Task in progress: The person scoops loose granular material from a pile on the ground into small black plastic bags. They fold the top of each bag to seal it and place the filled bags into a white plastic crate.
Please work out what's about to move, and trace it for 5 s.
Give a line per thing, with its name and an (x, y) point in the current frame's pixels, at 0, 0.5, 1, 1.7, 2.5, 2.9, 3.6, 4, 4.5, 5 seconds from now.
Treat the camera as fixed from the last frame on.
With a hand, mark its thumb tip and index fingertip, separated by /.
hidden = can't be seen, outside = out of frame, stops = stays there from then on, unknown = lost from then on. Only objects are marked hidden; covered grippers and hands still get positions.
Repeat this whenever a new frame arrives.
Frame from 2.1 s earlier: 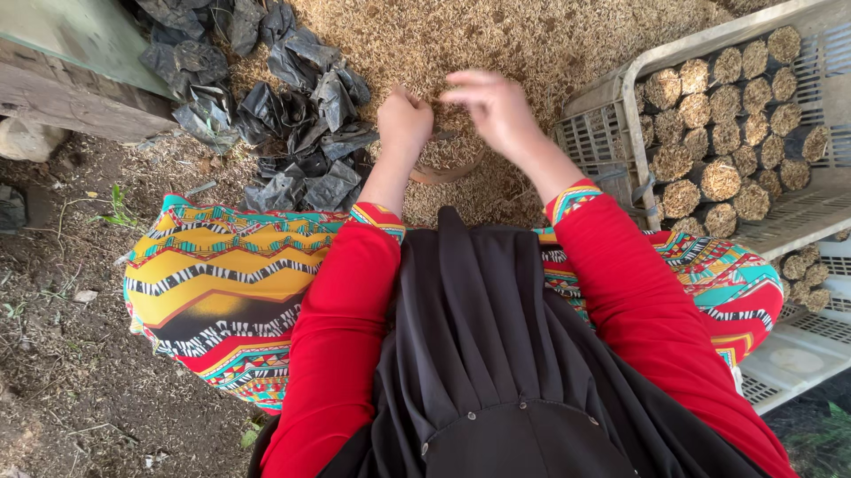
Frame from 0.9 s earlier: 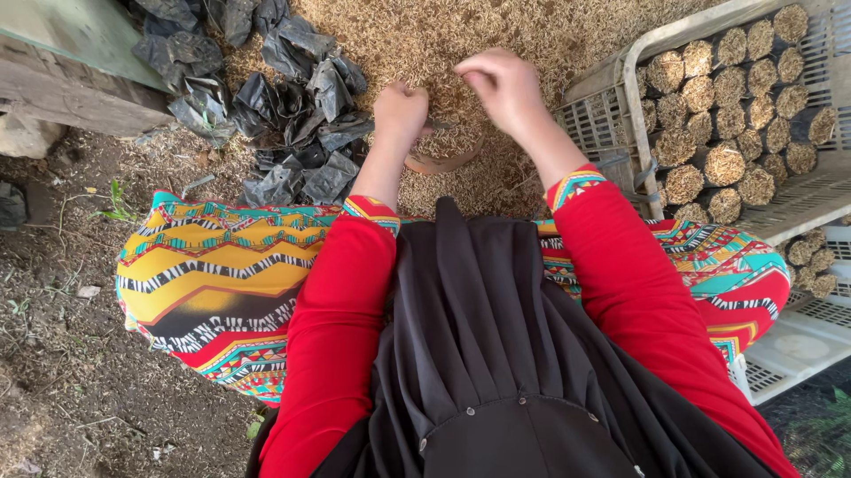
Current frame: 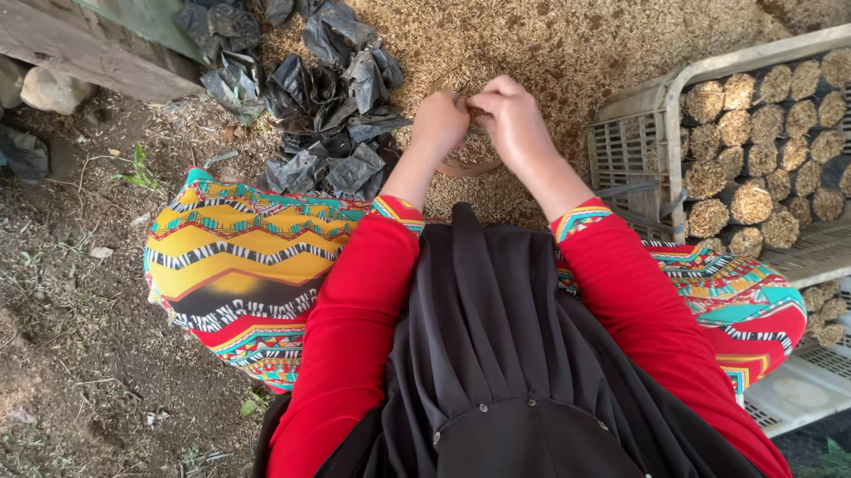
black plastic bag filled with husks: (472, 119) (476, 111) (478, 112) (476, 102) (481, 108) (480, 115) (482, 110) (482, 109) (480, 107) (473, 117)
left hand: (461, 99)/(457, 113) (463, 92)/(461, 106) (475, 101)/(460, 63) (476, 105)/(462, 80) (463, 74)/(457, 71) (476, 91)/(474, 82) (466, 91)/(463, 70) (463, 113)/(468, 79) (466, 106)/(453, 81) (461, 98)/(455, 77)
right hand: (480, 118)/(470, 102) (478, 109)/(474, 102) (538, 60)/(535, 61) (458, 53)/(465, 35) (525, 79)/(515, 74) (486, 98)/(484, 82) (474, 83)/(470, 78) (473, 112)/(470, 86) (501, 74)/(499, 78) (487, 96)/(486, 79)

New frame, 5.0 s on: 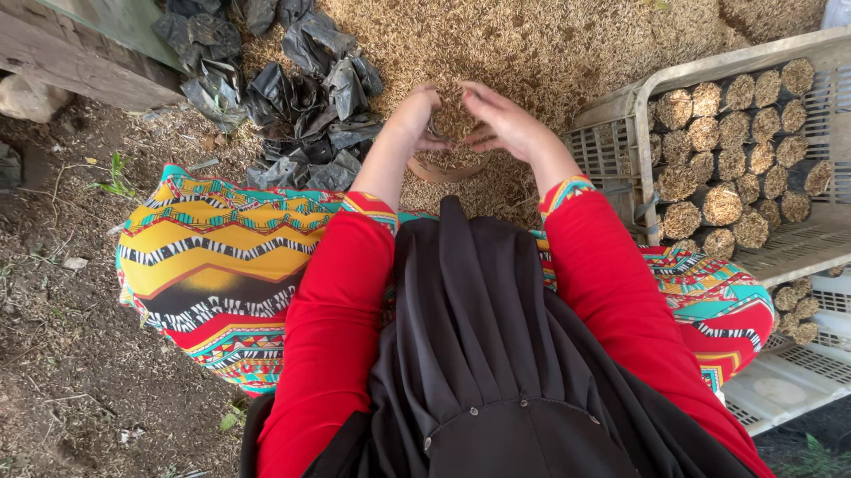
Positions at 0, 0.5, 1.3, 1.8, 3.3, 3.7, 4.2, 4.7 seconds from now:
left hand: (440, 100)/(435, 81) (455, 110)/(453, 81) (460, 116)/(452, 91) (453, 93)/(455, 82) (462, 99)/(453, 81) (441, 93)/(428, 101) (433, 92)/(439, 105) (440, 100)/(453, 111)
right hand: (464, 97)/(464, 82) (462, 114)/(461, 82) (453, 100)/(450, 86) (464, 91)/(457, 79) (488, 68)/(482, 67) (462, 101)/(457, 82) (461, 108)/(451, 96) (459, 95)/(453, 87)

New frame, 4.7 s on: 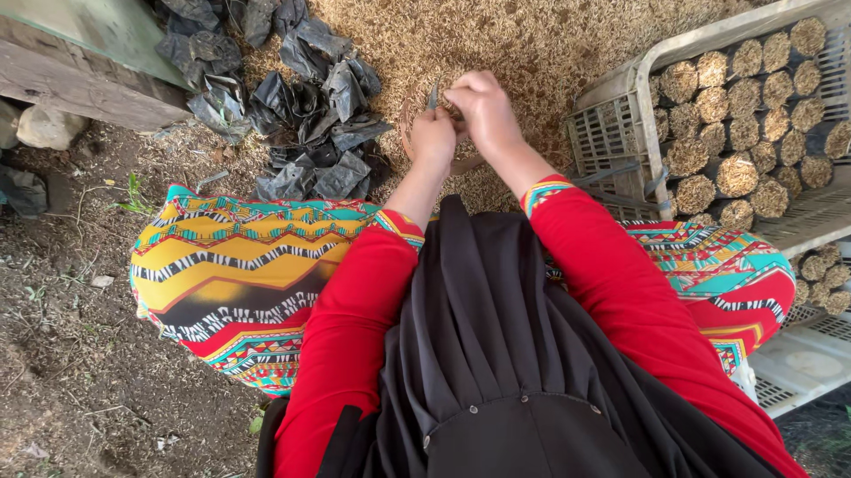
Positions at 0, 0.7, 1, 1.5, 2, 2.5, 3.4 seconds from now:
left hand: (440, 103)/(454, 113) (445, 105)/(432, 88) (443, 107)/(429, 101) (443, 98)/(446, 87) (442, 117)/(442, 90) (433, 101)/(431, 99) (444, 94)/(442, 87)
right hand: (457, 97)/(450, 90) (452, 87)/(448, 83) (454, 84)/(445, 82) (453, 98)/(452, 86) (452, 108)/(450, 86) (481, 87)/(464, 82) (449, 109)/(451, 87)

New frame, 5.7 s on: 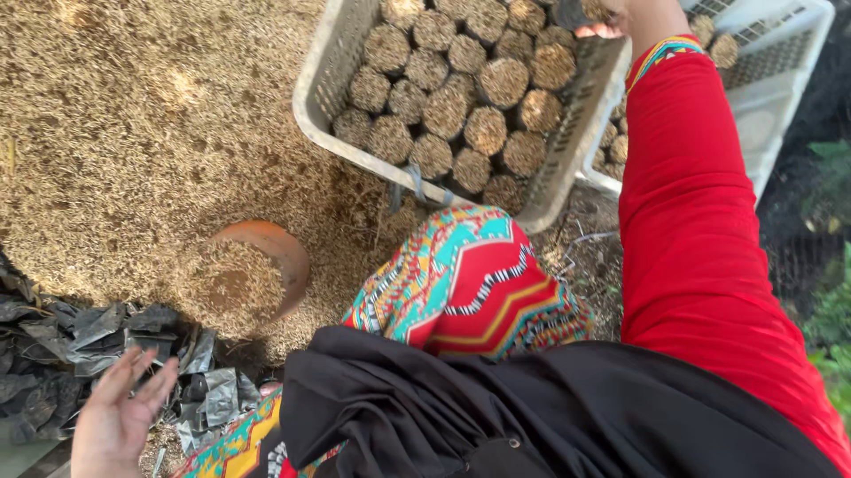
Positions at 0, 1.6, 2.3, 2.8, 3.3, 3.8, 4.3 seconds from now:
small black plastic bag: hidden (103, 266) (208, 234) (205, 232) (197, 224) (244, 239) (271, 266)
left hand: (127, 366)/(139, 349) (113, 274)/(83, 272) (182, 246)/(154, 232) (205, 254)/(185, 252) (195, 249)/(184, 258) (246, 264)/(204, 246) (255, 262)/(248, 255)
right hand: outside (254, 83)/(234, 49) (173, 226)/(173, 226) (207, 167)/(200, 170) (208, 230)/(170, 209) (235, 232)/(221, 231) (238, 187)/(265, 169)

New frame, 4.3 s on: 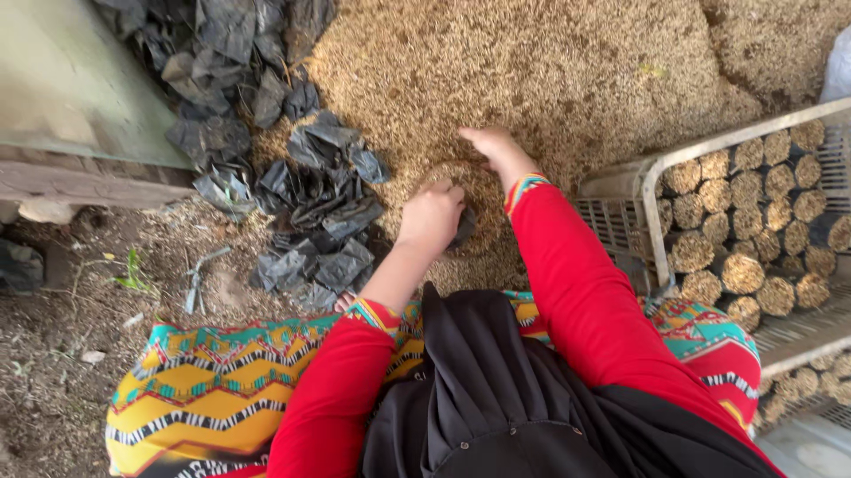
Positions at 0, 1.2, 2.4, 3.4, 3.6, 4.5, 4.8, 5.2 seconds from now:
small black plastic bag: (459, 223) (479, 196) (471, 181) (473, 189) (465, 204) (491, 202) (479, 198) (476, 181)
left hand: (457, 210)/(458, 200) (464, 177)/(467, 170) (455, 176)/(450, 172) (465, 192)/(470, 172) (458, 194)/(472, 171) (468, 195)/(466, 176) (464, 196)/(471, 194) (453, 183)/(469, 161)
right hand: (462, 131)/(481, 136) (487, 183)/(476, 169) (500, 196)/(472, 189) (426, 22)/(440, 4) (393, 127)/(380, 93) (448, 159)/(443, 126) (472, 133)/(474, 111) (522, 128)/(508, 108)

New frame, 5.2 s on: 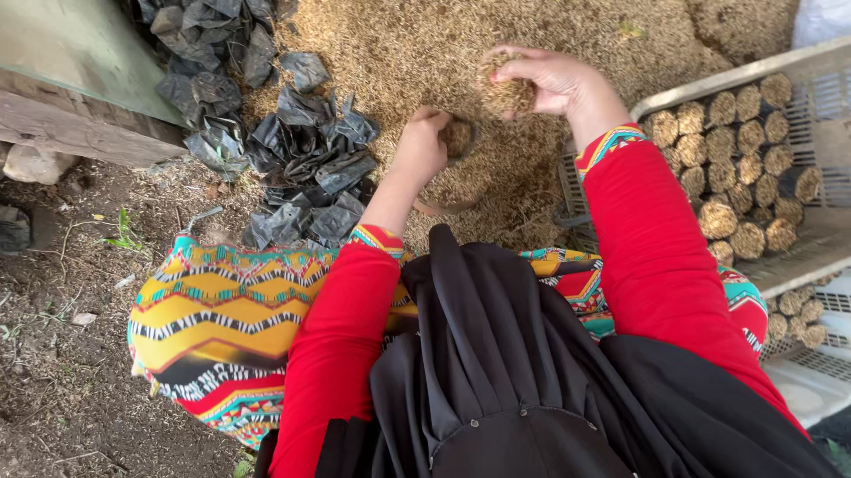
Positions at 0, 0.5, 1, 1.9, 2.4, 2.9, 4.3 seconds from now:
small black plastic bag: (456, 138) (459, 139) (454, 139) (456, 153) (449, 151) (443, 151) (453, 158)
left hand: (434, 141)/(449, 119) (449, 149)/(448, 140) (449, 153)/(448, 120) (439, 133)/(444, 112) (431, 131)/(427, 128) (429, 124)/(428, 127) (431, 133)/(427, 135)
right hand: (498, 78)/(484, 62) (451, 135)/(446, 110) (457, 136)/(457, 122) (459, 104)/(474, 97) (470, 115)/(463, 102) (449, 153)/(443, 143) (461, 152)/(462, 126)

